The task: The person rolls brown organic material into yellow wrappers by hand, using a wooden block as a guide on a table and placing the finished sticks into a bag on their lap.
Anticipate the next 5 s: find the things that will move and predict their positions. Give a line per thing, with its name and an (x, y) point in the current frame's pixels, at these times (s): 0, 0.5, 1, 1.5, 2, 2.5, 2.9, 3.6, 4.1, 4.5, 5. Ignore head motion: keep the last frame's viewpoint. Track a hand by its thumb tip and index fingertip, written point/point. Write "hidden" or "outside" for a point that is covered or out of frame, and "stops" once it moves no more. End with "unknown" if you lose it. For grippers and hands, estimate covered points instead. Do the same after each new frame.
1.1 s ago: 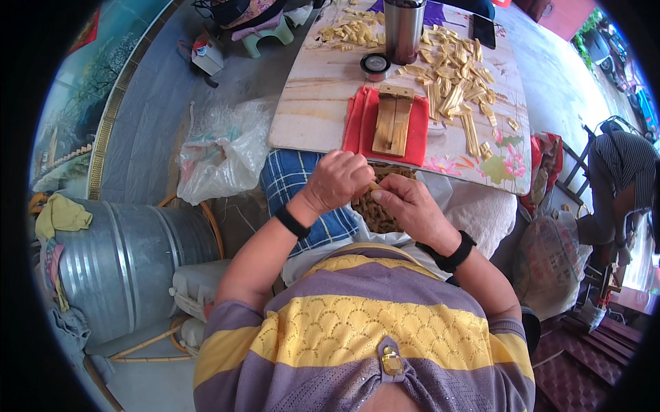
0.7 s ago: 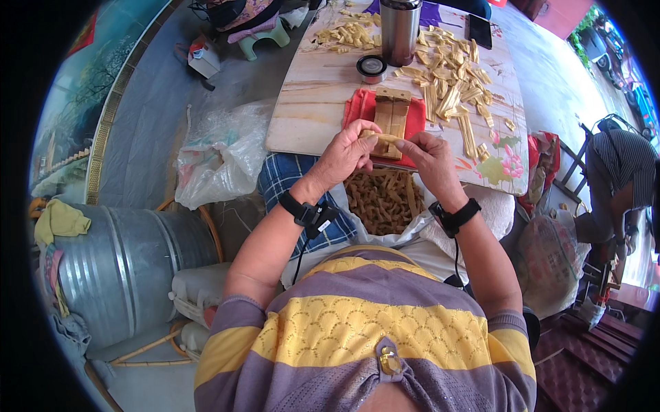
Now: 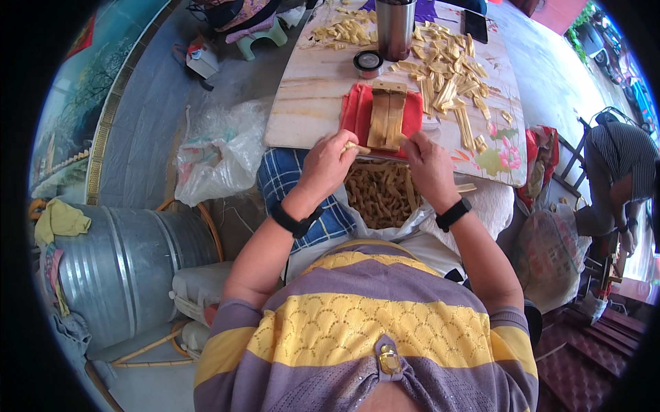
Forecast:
yellow tofu skin strip: (357, 147) (362, 177) (369, 173) (367, 170) (387, 163) (377, 160) (370, 157) (383, 128) (375, 181) hidden hidden
left hand: (357, 147)/(352, 138) (363, 167)/(375, 168) (360, 167)/(366, 155) (363, 165)/(371, 160) (369, 165)/(371, 157) (364, 176)/(370, 168) (366, 153)/(361, 152) (372, 122)/(368, 120) (369, 191)/(377, 179) (358, 234)/(362, 223) (361, 235)/(360, 224)
right hand: (404, 145)/(410, 148) (360, 200)/(361, 189) (380, 153)/(376, 162) (378, 173)/(371, 175) (422, 138)/(411, 156) (381, 169)/(382, 183) (376, 164)/(378, 172) (401, 127)/(405, 134) (437, 117)/(441, 117) (371, 211)/(372, 212) (362, 180)/(359, 169)

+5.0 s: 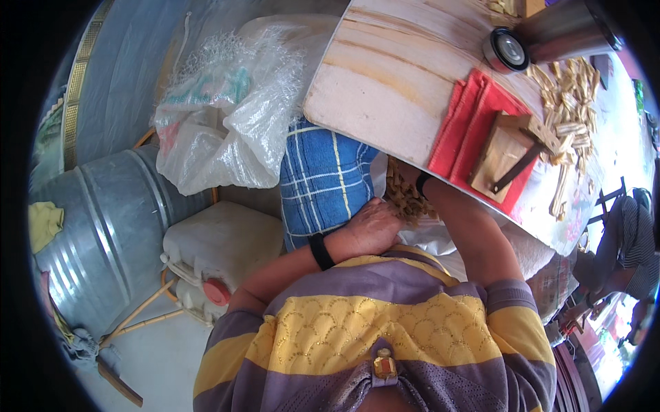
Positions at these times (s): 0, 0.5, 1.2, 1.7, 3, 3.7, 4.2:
yellow tofu skin strip: hidden hidden (558, 345) (480, 266) (441, 251) (461, 239) (462, 250)
left hand: (398, 239)/(399, 224) (398, 235)/(397, 224) (435, 270)/(464, 243) (471, 244)/(483, 244) (437, 215)/(448, 211) (452, 238)/(469, 228) (453, 254)/(462, 247)
right hand: (406, 154)/(405, 138) (410, 185)/(409, 184) (557, 361)/(559, 333) (506, 269)/(508, 248) (461, 251)/(464, 246) (470, 237)/(462, 234) (472, 269)/(478, 258)

